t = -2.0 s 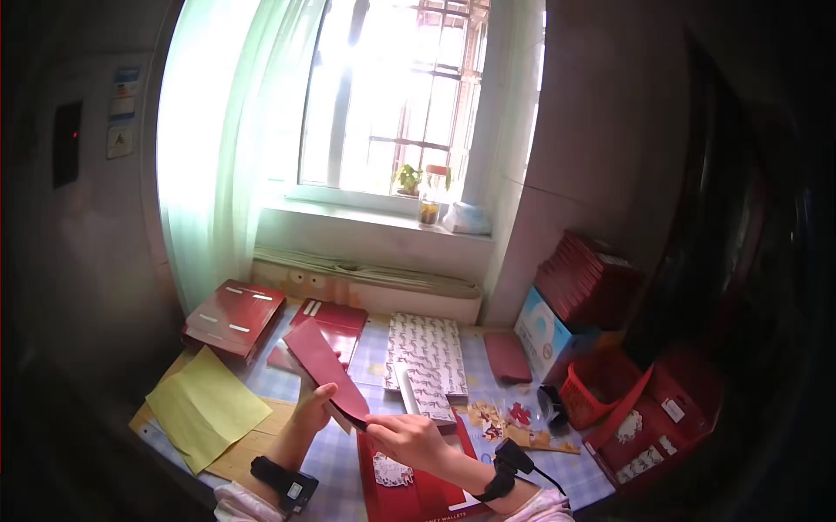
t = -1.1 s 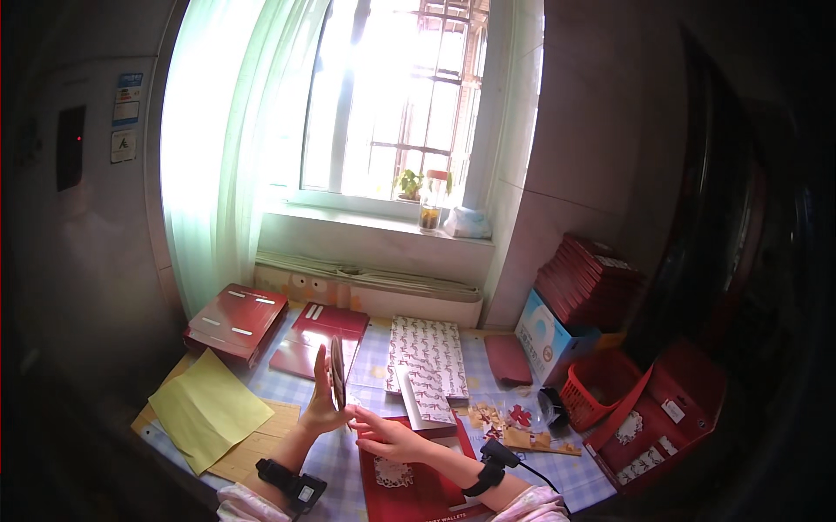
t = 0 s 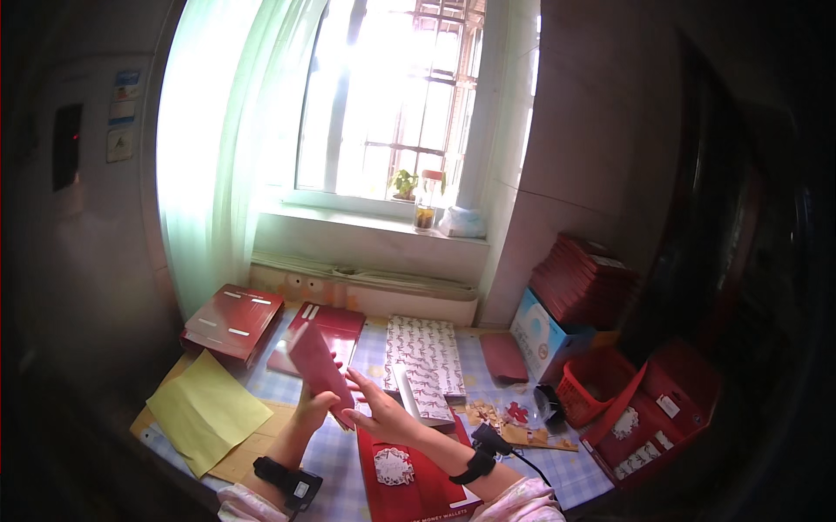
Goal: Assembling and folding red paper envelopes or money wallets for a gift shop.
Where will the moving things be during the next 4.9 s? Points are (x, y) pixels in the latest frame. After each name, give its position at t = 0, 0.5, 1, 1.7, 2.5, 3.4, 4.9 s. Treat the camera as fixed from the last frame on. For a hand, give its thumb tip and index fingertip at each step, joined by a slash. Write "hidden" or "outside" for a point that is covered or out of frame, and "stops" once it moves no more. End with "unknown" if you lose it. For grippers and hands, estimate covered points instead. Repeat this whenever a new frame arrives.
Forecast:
stack of plain red envelopes: (323, 375) (334, 382) (331, 385) (339, 388) (315, 392) (308, 393) (356, 393)
white patterned money wallets: (425, 395) (425, 395) (423, 397) (391, 368) (333, 392) (309, 384) (364, 402)
left hand: (332, 400)/(327, 355) (328, 397)/(351, 360) (332, 392)/(346, 371) (347, 391)/(352, 374) (347, 425)/(303, 364) (328, 424)/(308, 372) (335, 413)/(337, 404)
right hand: (345, 411)/(350, 368) (367, 407)/(358, 399) (412, 398)/(443, 373) (403, 384)/(402, 372) (348, 434)/(346, 388) (337, 450)/(325, 411) (399, 396)/(396, 383)

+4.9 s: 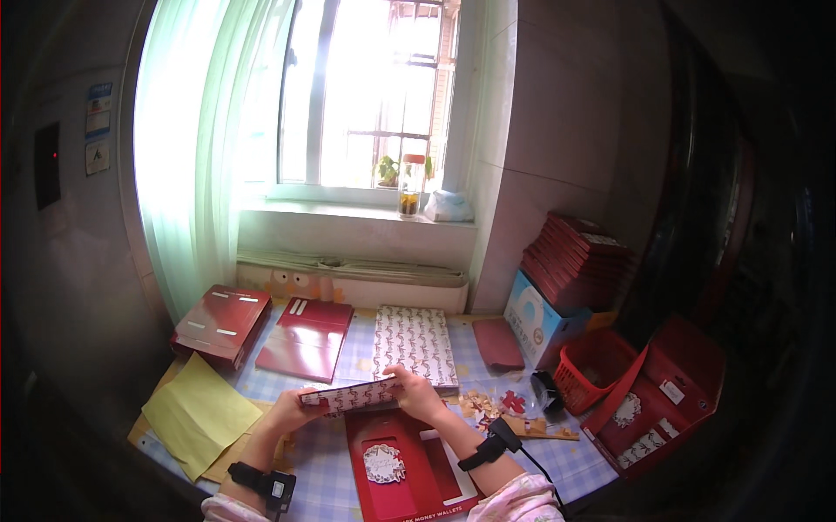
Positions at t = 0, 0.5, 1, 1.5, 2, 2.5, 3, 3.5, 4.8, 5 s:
white patterned money wallets: (351, 398) (353, 395) (346, 392) (351, 399) (349, 400) (350, 398) (348, 394) (350, 399) (324, 378) (311, 394)
red windowed packaging box: (410, 463) (410, 463) (410, 463) (410, 463) (410, 463) (410, 463) (410, 463) (410, 463) (399, 451) (408, 444)
left hand: (327, 410)/(329, 400) (327, 409)/(329, 399) (328, 406)/(329, 393) (333, 411)/(335, 401) (331, 413)/(334, 402) (333, 411)/(336, 400) (327, 406)/(329, 398) (333, 413)/(335, 401) (304, 393)/(306, 384) (283, 396)/(287, 387)
right hand: (391, 390)/(388, 376) (391, 387)/(392, 374) (383, 387)/(376, 372) (390, 389)/(373, 374) (389, 392)/(375, 375) (394, 386)/(387, 378) (390, 379)/(380, 364) (392, 388)/(377, 374) (422, 461)/(406, 437) (425, 452)/(414, 429)

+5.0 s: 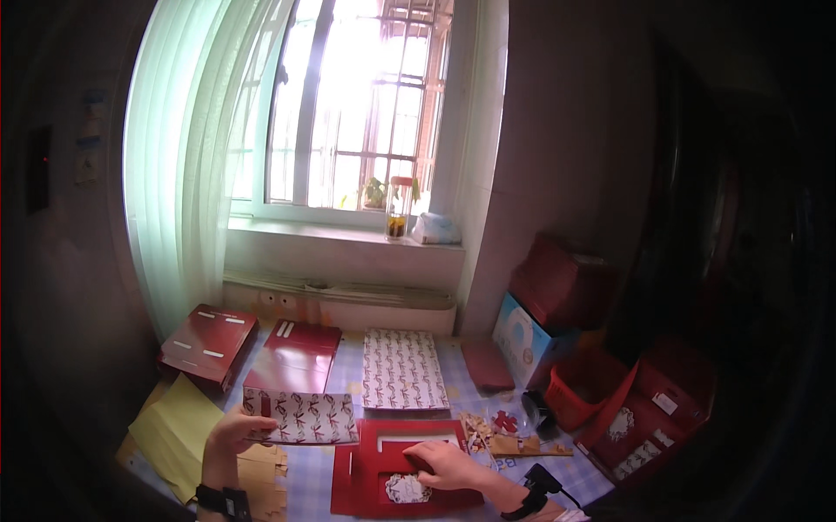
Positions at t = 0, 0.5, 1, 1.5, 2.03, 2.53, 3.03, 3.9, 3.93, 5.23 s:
white patterned money wallets: (300, 418) (302, 439) (312, 444) (326, 445) (314, 443) (331, 445) (338, 450) (332, 434) (333, 433) (381, 442)
red windowed packaging box: (402, 467) (409, 466) (412, 472) (418, 468) (421, 470) (426, 467) (425, 468) (411, 435) (414, 434) (399, 436)
left hand: (272, 420)/(276, 410) (273, 438)/(275, 426) (284, 444)/(289, 438) (296, 446)/(302, 439) (285, 443)/(290, 435) (306, 447)/(310, 443) (309, 451)/(315, 444) (314, 445)/(317, 423) (314, 445)/(317, 423) (333, 449)/(340, 435)
right hand: (419, 473)/(406, 451) (404, 471)/(412, 456) (400, 479)/(412, 470) (402, 476)/(415, 467) (400, 476)/(419, 471) (403, 465)/(423, 473) (401, 469)/(421, 469) (472, 413)/(463, 403) (475, 415)/(466, 404) (461, 428)/(446, 409)

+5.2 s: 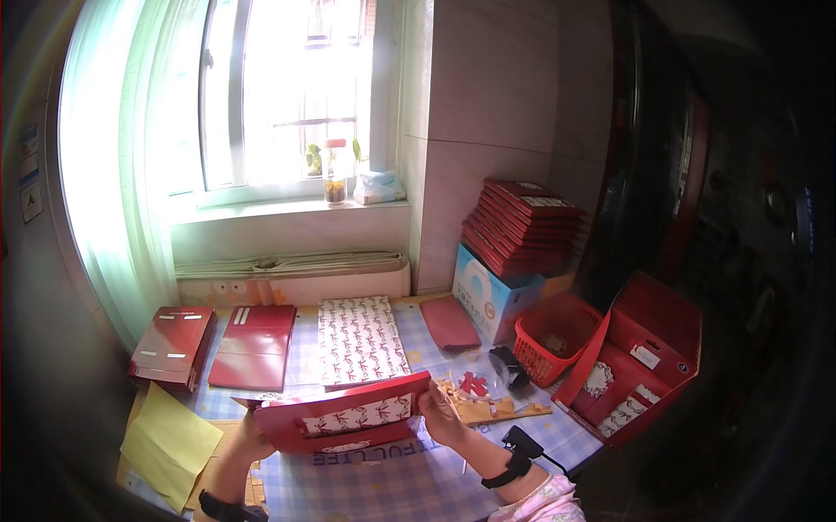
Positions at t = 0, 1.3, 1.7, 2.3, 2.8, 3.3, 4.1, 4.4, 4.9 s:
white patterned money wallets: (342, 420) (352, 410) (352, 410) (357, 406) (362, 401) (385, 362) (382, 429) (382, 438) (384, 440)
red windowed packaging box: (345, 418) (345, 413) (347, 411) (351, 411) (353, 407) (351, 366) (338, 412) stops
left hand: (297, 434)/(299, 419) (293, 422)/(296, 405) (292, 423)/(296, 409) (294, 424)/(298, 418) (290, 420)/(291, 405) (258, 392)/(256, 381) (295, 426)/(286, 401) (317, 445)/(295, 401) (314, 443)/(302, 412)
right hand: (421, 398)/(403, 378) (417, 387)/(399, 376) (418, 385)/(403, 373) (418, 381)/(404, 370) (425, 376)/(412, 365) (444, 368)/(424, 352) (384, 431)/(382, 394) (379, 431)/(383, 406) (406, 419)/(415, 382)

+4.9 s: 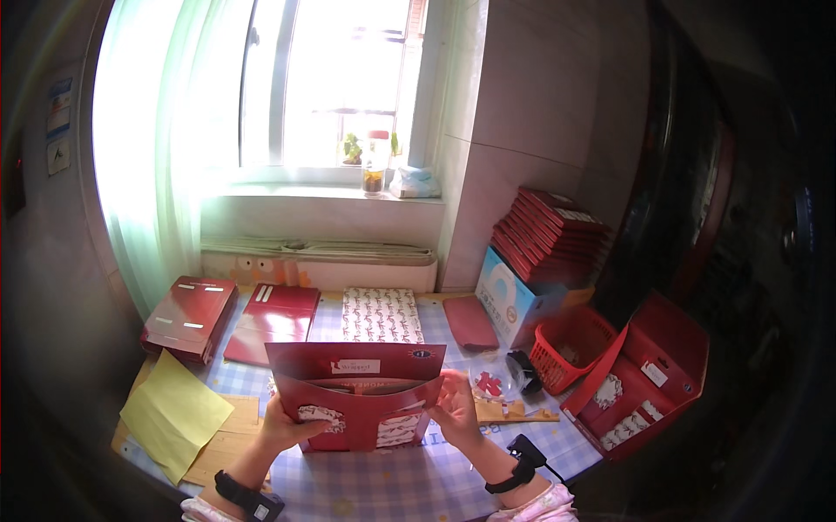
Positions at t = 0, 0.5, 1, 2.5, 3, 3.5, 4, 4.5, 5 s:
white patterned money wallets: (400, 429) (399, 426) hidden (401, 418) (402, 430) (405, 432) (403, 432) (400, 476) (396, 478)
red windowed packaging box: (359, 402) (362, 400) (361, 386) (364, 392) (363, 402) (367, 405) (364, 404) (372, 434) (370, 437)
left hand: (329, 427)/(320, 394) (321, 422)/(314, 386) (312, 399)/(306, 375) (333, 420)/(312, 376) (318, 422)/(278, 385) (315, 418)/(283, 385) (309, 406)/(284, 379) (317, 409)/(306, 378) (316, 407)/(309, 377)
right hand: (425, 410)/(437, 375) (416, 404)/(419, 385) (344, 434)/(336, 411) (409, 391)/(409, 368) (424, 410)/(450, 378) (432, 405)/(453, 374) (370, 356)/(359, 344) (390, 379)/(379, 364) (386, 376)/(373, 378)

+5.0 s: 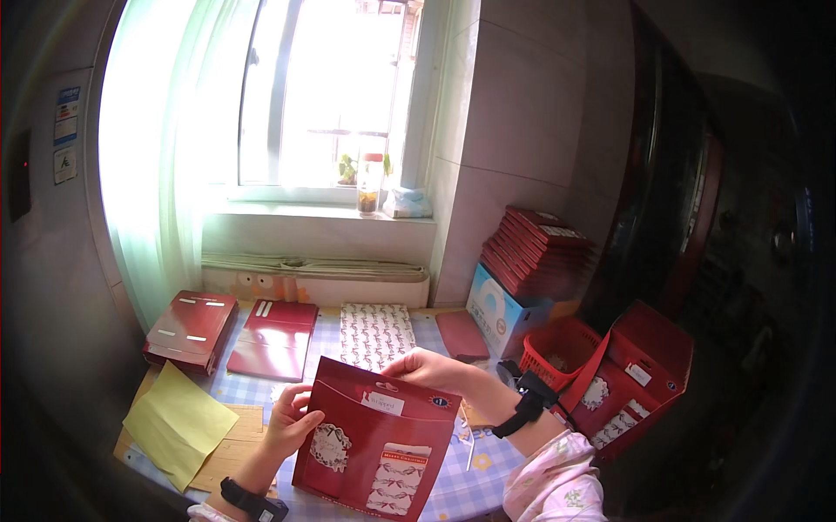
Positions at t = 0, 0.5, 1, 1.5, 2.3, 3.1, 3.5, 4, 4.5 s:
white patterned money wallets: (398, 479) (405, 459) (392, 443) hidden hidden hidden hidden hidden hidden
red windowed packaging box: (372, 441) (374, 426) (361, 406) (358, 406) (356, 409) (357, 411) (358, 410) (372, 402) (376, 397)
left hand: (320, 415)/(312, 386) (319, 408)/(305, 381) (314, 417)/(287, 391) (318, 428)/(298, 401) (325, 428)/(305, 399) (325, 429)/(305, 408) (322, 426)/(302, 408) (339, 412)/(339, 389) (350, 404)/(347, 386)
right hand: (386, 384)/(374, 386) (435, 346)/(430, 339) (374, 419)/(358, 402) (348, 419)/(340, 392) (342, 428)/(336, 402) (343, 426)/(333, 404) (340, 426)/(331, 404) (370, 410)/(368, 395) (368, 401)/(369, 388)

